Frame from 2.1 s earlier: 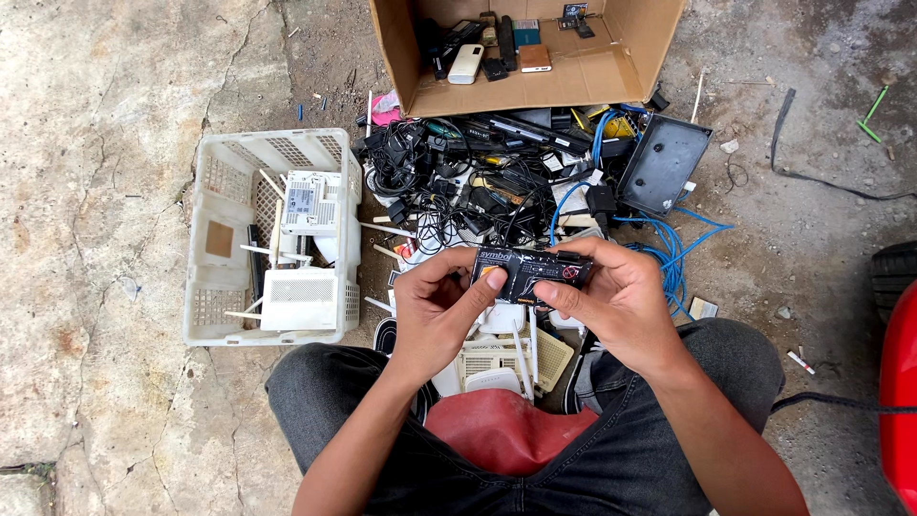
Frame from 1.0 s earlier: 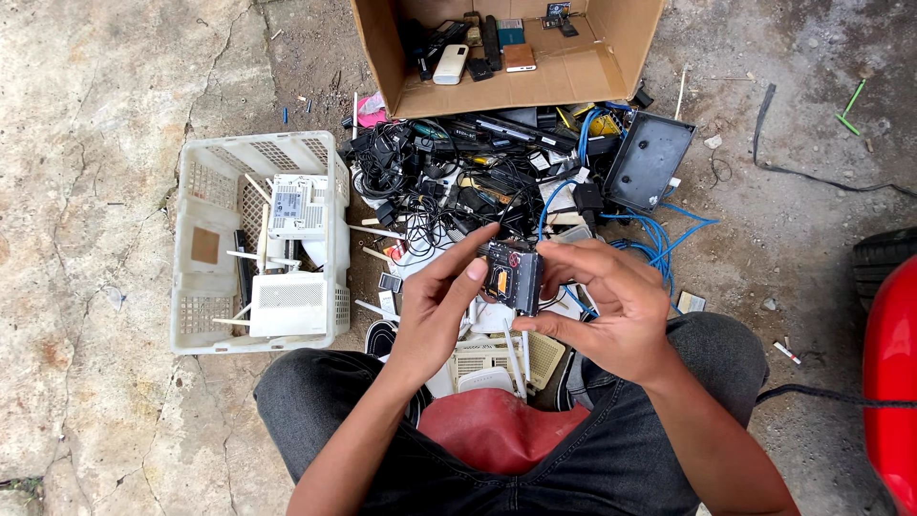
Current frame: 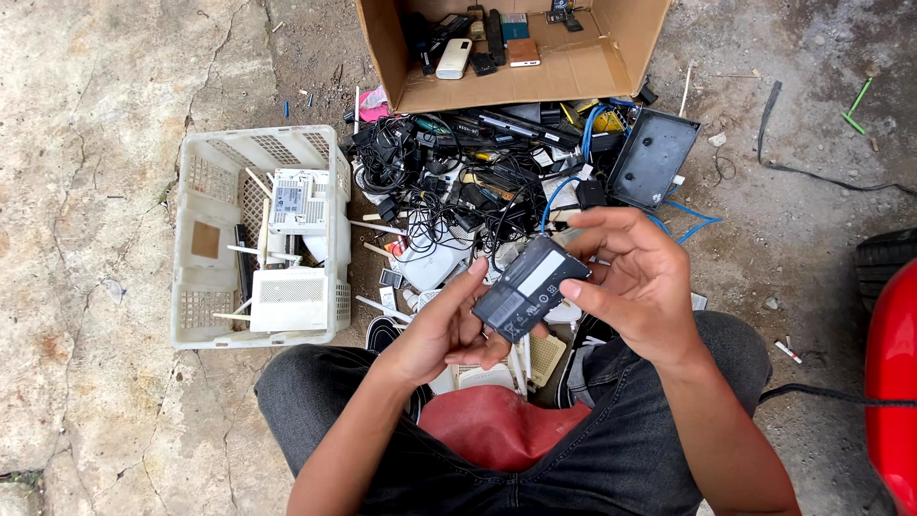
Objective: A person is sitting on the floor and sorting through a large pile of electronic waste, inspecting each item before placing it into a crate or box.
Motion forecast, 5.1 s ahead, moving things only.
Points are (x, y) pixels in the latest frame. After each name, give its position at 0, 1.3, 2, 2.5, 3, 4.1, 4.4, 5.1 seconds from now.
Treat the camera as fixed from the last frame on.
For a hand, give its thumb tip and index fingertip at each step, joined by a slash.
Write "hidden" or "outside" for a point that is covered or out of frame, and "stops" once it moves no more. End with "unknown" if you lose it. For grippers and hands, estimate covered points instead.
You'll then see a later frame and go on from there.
black battery pack with orange stickers: (530, 290) (517, 254) (522, 241) (552, 125) (561, 69) (551, 31) stops
left hand: (478, 255)/(532, 333) (505, 260)/(538, 247) (496, 214)/(523, 245) (546, 170)/(537, 159) (536, 189)/(545, 188) (490, 230)/(497, 227) (484, 251)/(490, 250) (549, 191)/(545, 180)
right hand: (561, 286)/(574, 220) (500, 319)/(522, 226) (553, 231)/(542, 211) (572, 126)/(569, 130) (551, 93)/(565, 90) (551, 223)/(547, 226) (571, 256)/(566, 254) (555, 324)/(552, 296)

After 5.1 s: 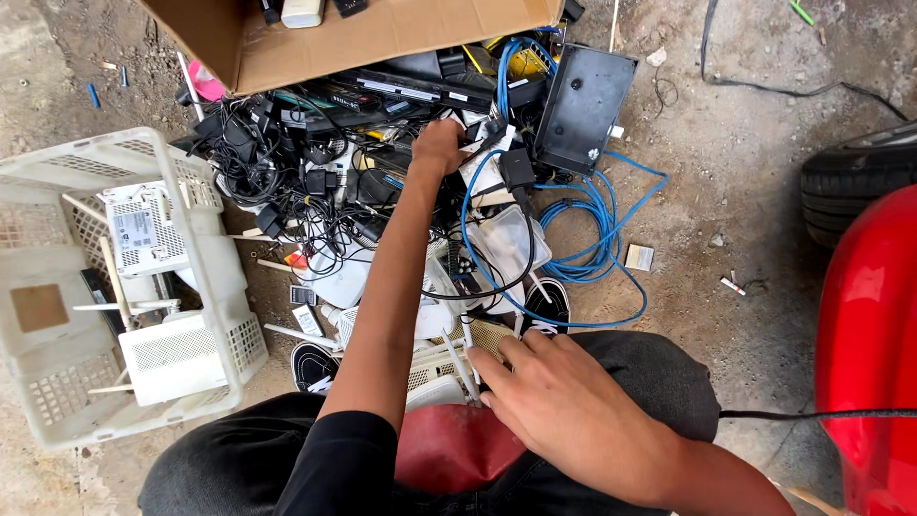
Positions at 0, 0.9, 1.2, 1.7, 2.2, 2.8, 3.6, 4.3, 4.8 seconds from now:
flat silver phone battery: hidden (438, 200) (413, 360) (372, 378) (397, 385) (424, 444) (416, 499) (417, 513) (412, 504)
left hand: (469, 156)/(463, 140) (407, 177)/(409, 179) (365, 328)/(370, 317) (329, 348)/(346, 321) (332, 403)/(347, 377) (344, 467)/(367, 429) (376, 444)/(467, 437) (400, 438)/(470, 451) (384, 452)/(469, 448)
right hand: (486, 398)/(478, 363) (496, 356)/(476, 309) (468, 418)/(433, 375) (436, 429)/(389, 424) (440, 384)/(430, 363) (457, 395)/(441, 381) (423, 454)/(407, 445) (420, 477)/(405, 474) (426, 460)/(408, 455)

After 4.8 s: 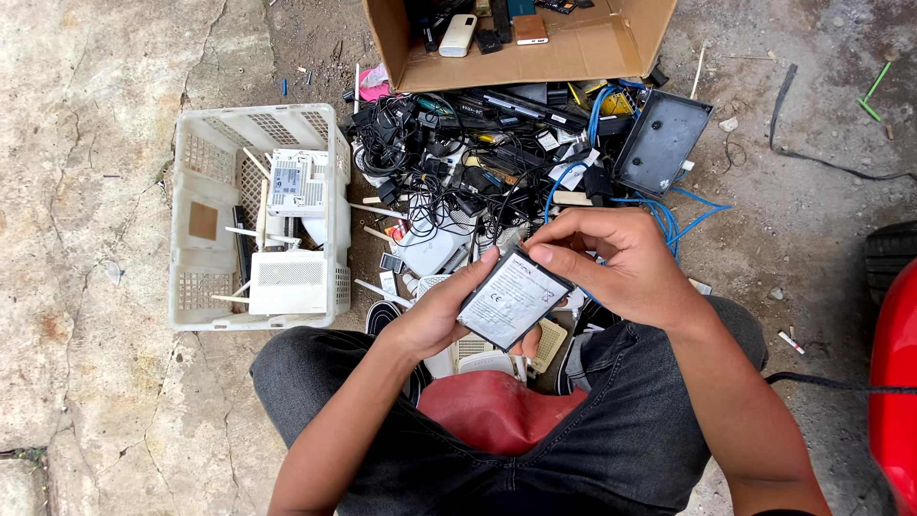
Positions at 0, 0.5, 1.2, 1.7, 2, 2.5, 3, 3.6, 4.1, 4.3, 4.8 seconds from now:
flat silver phone battery: (513, 298) (498, 284) (518, 252) (511, 240) (511, 254) (514, 260) (501, 261) (501, 247) (507, 259) (508, 264) (512, 265)
left hand: (503, 254)/(555, 285) (472, 243)/(542, 260) (516, 311)/(496, 223) (514, 280)/(483, 212) (492, 269)/(487, 243) (492, 284)/(483, 259) (439, 261)/(487, 254) (470, 265)/(479, 264) (473, 265)/(477, 272) (476, 267)/(479, 277) (478, 269)/(484, 277)
right hand: (536, 252)/(524, 247) (530, 280)/(516, 242) (566, 224)/(545, 187) (549, 231)/(536, 217) (549, 242)/(539, 221) (565, 256)/(550, 187) (535, 272)/(544, 250) (549, 251)/(528, 238) (547, 256)/(537, 251) (550, 255)/(534, 255) (551, 249)/(540, 252)

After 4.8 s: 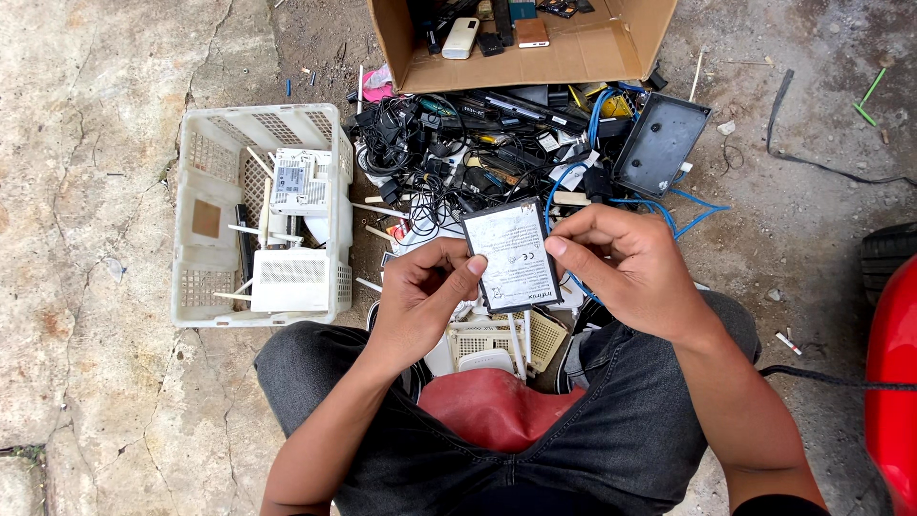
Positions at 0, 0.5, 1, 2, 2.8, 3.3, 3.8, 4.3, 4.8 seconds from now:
flat silver phone battery: (513, 257) (508, 263) (516, 245) (512, 256) (507, 251) (510, 235) (497, 187) (531, 98) (570, 56)
left hand: (480, 261)/(486, 269) (478, 255)/(489, 265) (496, 289)/(494, 259) (506, 275)/(485, 283) (501, 268)/(495, 223) (497, 258)/(492, 245) (496, 218)/(490, 204) (498, 192)/(500, 181) (488, 175)/(494, 169)
right hand: (551, 241)/(540, 244) (546, 245)/(527, 227) (538, 254)/(537, 253) (517, 261)/(535, 252) (544, 226)/(520, 215) (528, 235)/(522, 235) (524, 207)/(513, 196) (546, 97)/(548, 94) (572, 68)/(581, 69)

